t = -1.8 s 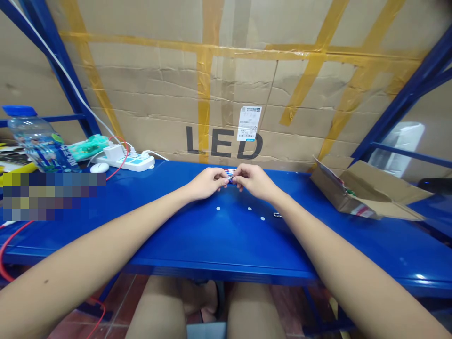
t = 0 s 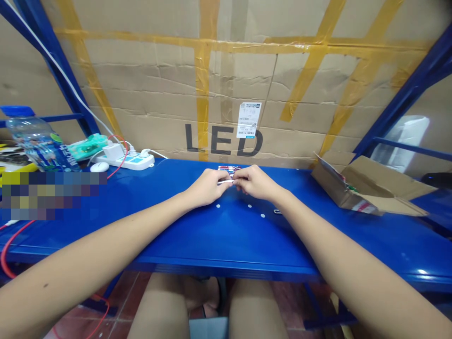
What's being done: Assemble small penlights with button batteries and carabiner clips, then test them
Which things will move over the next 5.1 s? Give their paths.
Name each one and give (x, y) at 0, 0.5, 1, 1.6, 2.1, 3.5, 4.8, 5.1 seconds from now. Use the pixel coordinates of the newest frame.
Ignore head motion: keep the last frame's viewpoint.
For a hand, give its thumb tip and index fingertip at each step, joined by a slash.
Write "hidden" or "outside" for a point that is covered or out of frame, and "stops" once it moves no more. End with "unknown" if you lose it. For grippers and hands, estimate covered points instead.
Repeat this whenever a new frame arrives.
silver penlight: (225, 182) (230, 180) (226, 183) (227, 183) (231, 181) (231, 179) (234, 184) (235, 183)

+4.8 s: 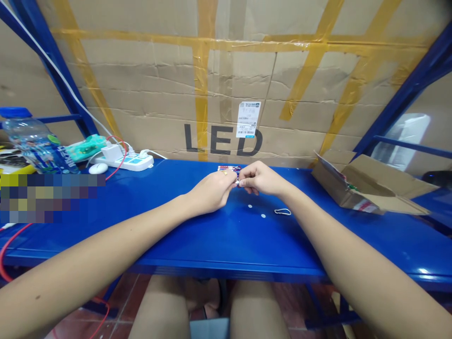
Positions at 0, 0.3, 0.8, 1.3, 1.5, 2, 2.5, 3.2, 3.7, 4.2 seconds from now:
silver penlight: (234, 184) (235, 183) (229, 178) (227, 179) stops
silver carabiner clip: (282, 212) (282, 212) (282, 212) (282, 212) (282, 212) (282, 212) (286, 212) (253, 199) (244, 196) (237, 181)
left hand: (233, 183)/(232, 189) (231, 183)/(233, 189) (236, 180)/(237, 179) (234, 178)/(234, 184) (234, 179)/(232, 188) (230, 177)/(235, 179) (234, 180)/(236, 179) (232, 181)/(233, 182) (233, 181)/(234, 183) (233, 182)/(224, 185)
right hand: (239, 185)/(244, 187) (239, 185)/(243, 186) (236, 182)/(244, 185) (235, 182)/(243, 187) (234, 183)/(241, 188) (247, 188)/(252, 187) (280, 216)/(278, 212) (257, 194)/(250, 194) (248, 198)/(249, 199) (231, 182)/(237, 185)

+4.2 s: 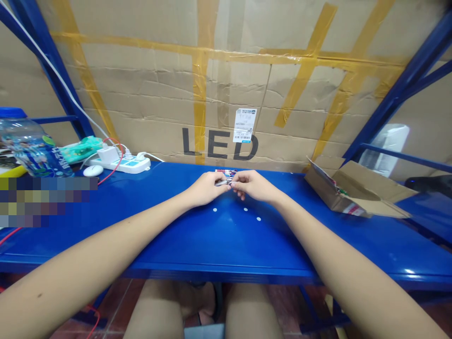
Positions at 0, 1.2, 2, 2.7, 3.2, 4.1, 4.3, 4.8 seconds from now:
silver penlight: (222, 184) (223, 182) (225, 179) (223, 177) (222, 177) (223, 177) (223, 176) (223, 174)
silver carabiner clip: (234, 186) (234, 178) (234, 177) (234, 176) hidden hidden (233, 175) (238, 170)
left hand: (230, 186)/(221, 189) (229, 184)/(223, 187) (232, 181)/(230, 180) (229, 178)/(229, 178) (230, 179)/(232, 178) (228, 177)/(228, 178) (230, 178)/(229, 175) (226, 177)/(223, 172)
right hand: (228, 186)/(234, 189) (235, 181)/(239, 181) (237, 178)/(240, 183) (238, 174)/(240, 179) (235, 174)/(236, 180) (233, 174)/(235, 180) (234, 173)/(235, 178) (240, 167)/(243, 169)

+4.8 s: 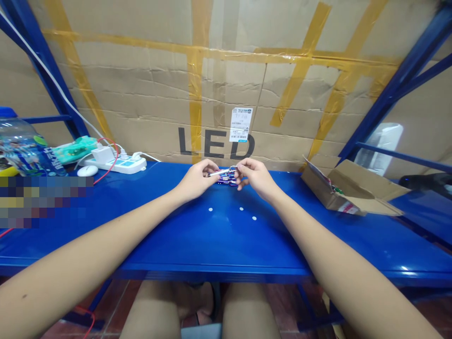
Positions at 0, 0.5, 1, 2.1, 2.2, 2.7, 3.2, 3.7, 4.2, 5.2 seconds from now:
silver penlight: (218, 173) (221, 178) (220, 178) (219, 185) (219, 186) (219, 187) (219, 187) (218, 188) (218, 188) (220, 185)
silver carabiner clip: (233, 169) (229, 191) (231, 198) hidden hidden hidden hidden hidden hidden hidden
left hand: (222, 176)/(218, 172) (224, 172)/(219, 178) (227, 176)/(228, 175) (208, 152)/(223, 170) (208, 152)/(223, 171) (208, 152)/(222, 171) (208, 153)/(223, 172) (209, 153)/(224, 174) (210, 153)/(223, 174) (207, 151)/(223, 172)
right hand: (236, 166)/(238, 169) (222, 184)/(224, 189) (223, 183)/(221, 187) (223, 190)/(220, 195) (222, 190)/(220, 195) (223, 190)/(220, 196) (223, 191)/(221, 197) (222, 192)/(220, 198) (221, 193)/(221, 199) (225, 189)/(228, 197)

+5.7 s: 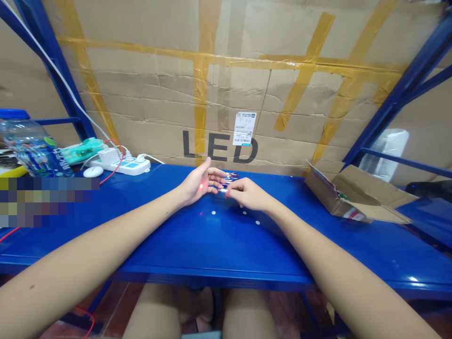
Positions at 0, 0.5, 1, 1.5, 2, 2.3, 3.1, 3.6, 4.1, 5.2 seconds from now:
silver penlight: (222, 190) (223, 190) (228, 190) (223, 181) (224, 173) (222, 164) (224, 169) (223, 170) (223, 180) (223, 180)
silver carabiner clip: hidden hidden hidden (241, 178) (239, 174) (235, 166) (238, 170) hidden hidden (237, 184)
left hand: (212, 155)/(227, 176) (214, 156)/(227, 177) (228, 189)/(226, 192) (221, 181)/(221, 182) (218, 174)/(220, 174) (217, 165)/(219, 165) (218, 168)/(223, 171) (224, 161)/(224, 172) (225, 165)/(225, 175) (204, 178)/(202, 177)
right hand: (227, 192)/(233, 201) (226, 192)/(235, 199) (230, 192)/(231, 194) (237, 183)/(239, 179) (241, 173)/(241, 175) (239, 167)/(237, 170) (238, 170)/(233, 169) (232, 172)/(229, 174) (234, 175)/(229, 177) (258, 187)/(257, 185)

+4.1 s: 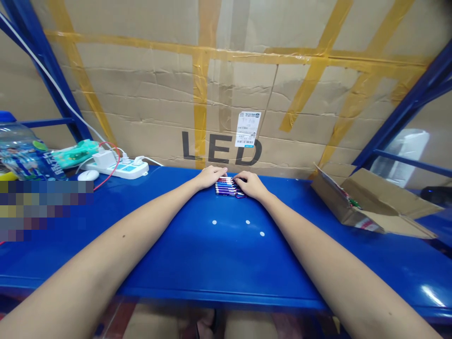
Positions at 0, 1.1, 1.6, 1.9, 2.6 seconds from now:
left hand: (227, 168)/(227, 178) (204, 181)/(202, 180) (209, 184)/(206, 184) (205, 180)/(208, 180) (207, 178)/(208, 182)
right hand: (236, 178)/(231, 180) (262, 191)/(261, 189) (258, 192)/(257, 190) (254, 188)/(253, 190) (254, 183)/(248, 181)

